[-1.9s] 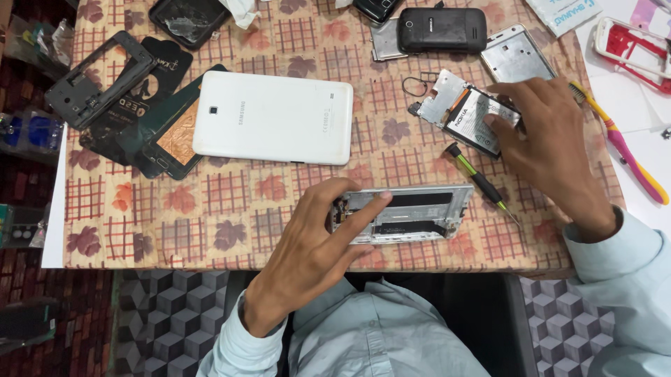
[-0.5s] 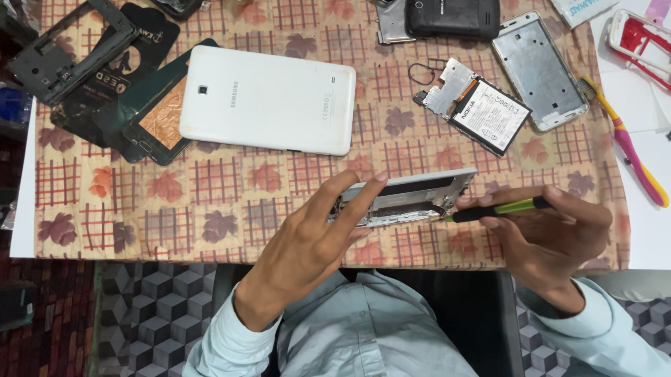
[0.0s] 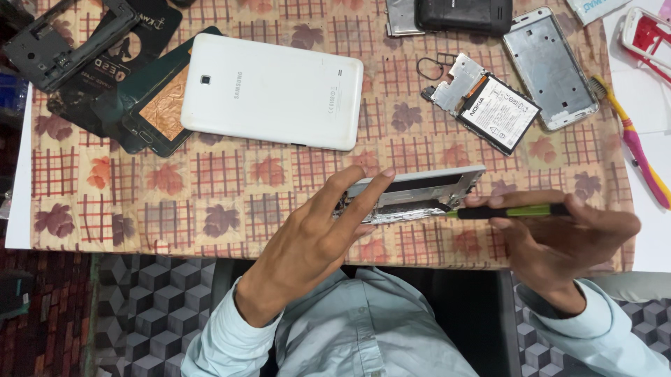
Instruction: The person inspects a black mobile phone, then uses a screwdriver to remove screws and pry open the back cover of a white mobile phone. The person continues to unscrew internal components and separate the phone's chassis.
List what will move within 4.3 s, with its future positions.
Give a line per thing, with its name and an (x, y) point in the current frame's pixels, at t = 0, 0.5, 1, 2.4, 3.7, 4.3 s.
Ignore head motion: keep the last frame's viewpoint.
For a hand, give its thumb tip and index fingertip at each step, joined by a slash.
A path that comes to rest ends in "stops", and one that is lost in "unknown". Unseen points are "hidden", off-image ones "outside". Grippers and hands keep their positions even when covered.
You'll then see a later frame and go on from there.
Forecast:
black and green screwdriver: (503, 212) (501, 212) (501, 213) (452, 229) (440, 229) (425, 230)
left hand: (364, 229)/(386, 173) (365, 230)/(385, 174) (366, 231)/(386, 175) (359, 226)/(385, 176) (352, 228)/(396, 180) (353, 228)/(397, 182)
right hand: (510, 208)/(574, 196) (505, 216)/(562, 199) (506, 216)/(562, 199) (462, 244)/(458, 233) (460, 255)/(451, 240) (445, 257)/(435, 238)

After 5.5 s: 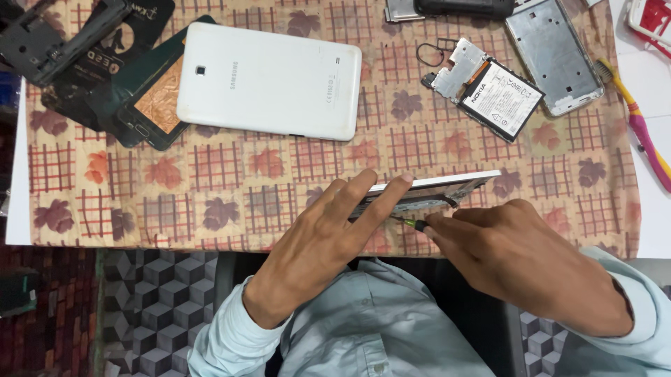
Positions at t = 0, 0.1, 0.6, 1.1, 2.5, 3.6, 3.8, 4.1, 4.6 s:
white phone chassis with black strips: (426, 194) (424, 193) (423, 196) (419, 194) (416, 194) (408, 188) (409, 192) (405, 191) (405, 186)
black and green screwdriver: (423, 225) (423, 225) (416, 231) (425, 228) (388, 230) (401, 230) (394, 230) (391, 226) (383, 226)
left hand: (360, 226)/(403, 179) (363, 227)/(402, 179) (351, 225)/(400, 179) (322, 233)/(389, 181) (322, 242)/(387, 176) (309, 238)/(378, 171) (311, 233)/(381, 170) (301, 240)/(378, 171) (301, 236)/(373, 167)
right hand: (439, 247)/(442, 238) (443, 246)/(429, 220) (434, 253)/(425, 230) (444, 249)/(436, 229) (410, 252)/(399, 226) (421, 251)/(402, 222) (420, 252)/(395, 218) (417, 248)/(398, 218) (409, 244)/(388, 216)

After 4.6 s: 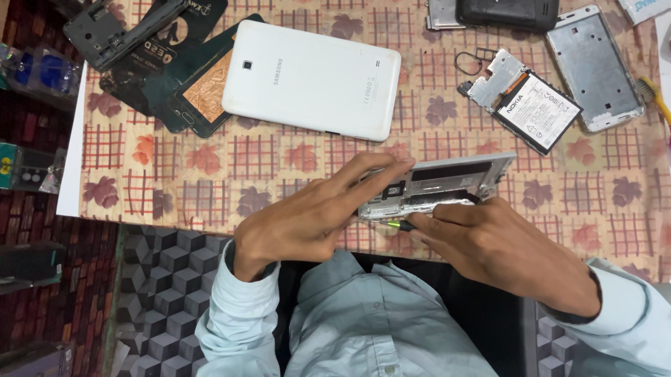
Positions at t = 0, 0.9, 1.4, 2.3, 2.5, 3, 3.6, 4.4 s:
white phone chassis with black strips: (434, 186) (432, 188) (436, 188) (443, 192) (444, 193) (450, 189) (464, 195) (468, 197)
black and green screwdriver: (407, 225) (393, 235) (413, 234) (416, 225) (416, 225) (425, 233) (461, 227) (464, 236)
left hand: (326, 228)/(405, 165) (325, 222)/(403, 164) (323, 223)/(405, 167) (328, 247)/(408, 175) (331, 247)/(413, 175) (351, 215)/(428, 166) (392, 243)/(431, 169) (399, 247)/(416, 225)
right hand: (431, 245)/(413, 216) (425, 251)/(400, 222) (446, 258)/(414, 222) (439, 244)/(416, 216) (435, 244)/(415, 214) (442, 246)/(422, 221) (469, 242)/(461, 216) (472, 248)/(468, 222)

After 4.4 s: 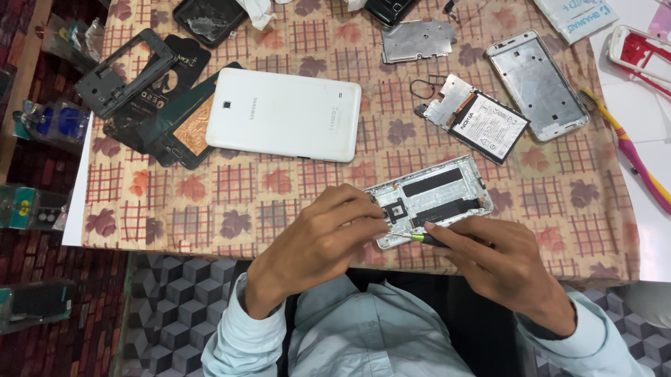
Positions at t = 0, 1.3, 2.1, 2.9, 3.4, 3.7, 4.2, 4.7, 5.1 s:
white phone chassis with black strips: (427, 201) (425, 201) (445, 202) (450, 206) (453, 208) (457, 212) stops
black and green screwdriver: (433, 240) (470, 232) (435, 248) (441, 244) (446, 244) stops
left hand: (371, 252)/(381, 229) (384, 254)/(386, 179) (373, 230)/(419, 196) (379, 230)/(418, 197) (377, 239)/(409, 190) (377, 235)/(416, 197) (384, 245)/(415, 194) (373, 234)/(414, 193) (374, 234)/(414, 194)
right hand: (444, 251)/(433, 225) (478, 241)/(471, 218) (454, 259)/(447, 243) (463, 258)/(450, 234) (466, 258)/(452, 233) (464, 257)/(450, 234) (463, 258)/(449, 235) (466, 258)/(454, 235) (464, 258)/(455, 235)

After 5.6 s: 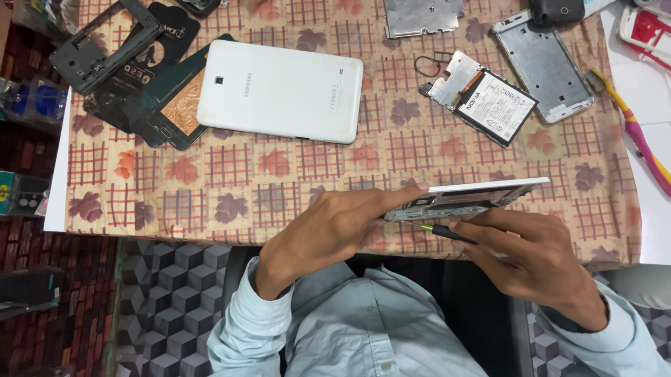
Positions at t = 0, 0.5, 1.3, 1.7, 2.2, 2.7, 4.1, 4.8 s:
white phone chassis with black strips: (464, 200) (464, 199) (464, 200) (458, 197) (458, 196) (460, 198) (458, 194) (492, 202)
black and green screwdriver: (449, 232) (439, 230) (432, 237) (427, 243) (425, 242) (422, 243) (548, 247) (588, 244)
left hand: (384, 230)/(420, 184) (382, 224)/(419, 182) (376, 224)/(418, 176) (394, 233)/(409, 168) (393, 227)/(405, 166) (390, 231)/(407, 168) (383, 224)/(404, 172) (414, 223)/(435, 192)
right hand: (468, 248)/(459, 224) (465, 243)/(449, 224) (441, 251)/(445, 240) (431, 253)/(441, 250) (429, 251)/(444, 252) (425, 249)/(437, 247) (532, 246)/(558, 241) (578, 247)/(595, 241)

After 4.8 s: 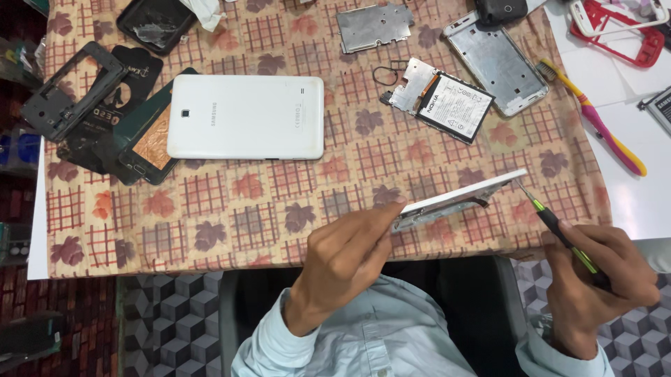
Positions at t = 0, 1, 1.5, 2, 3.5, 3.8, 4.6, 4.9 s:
white phone chassis with black strips: (453, 201) (412, 174) (429, 180) (435, 185) (427, 175) (425, 173) (403, 170) (398, 174)
black and green screwdriver: (559, 230) (474, 226) (467, 220) (454, 192) (468, 186) (464, 184) (513, 231) (540, 215)
left hand: (384, 229)/(398, 197) (387, 237)/(400, 204) (405, 239)/(428, 216) (411, 235)/(433, 208) (391, 233)/(425, 198) (388, 236)/(424, 197) (378, 206)/(365, 158) (370, 202)/(354, 147)
right hand: (551, 235)/(564, 227) (473, 227)/(478, 210) (465, 223)/(471, 208) (455, 210)/(460, 197) (467, 193)/(471, 184) (462, 191)/(466, 182) (493, 224)/(512, 214) (519, 211)/(532, 204)

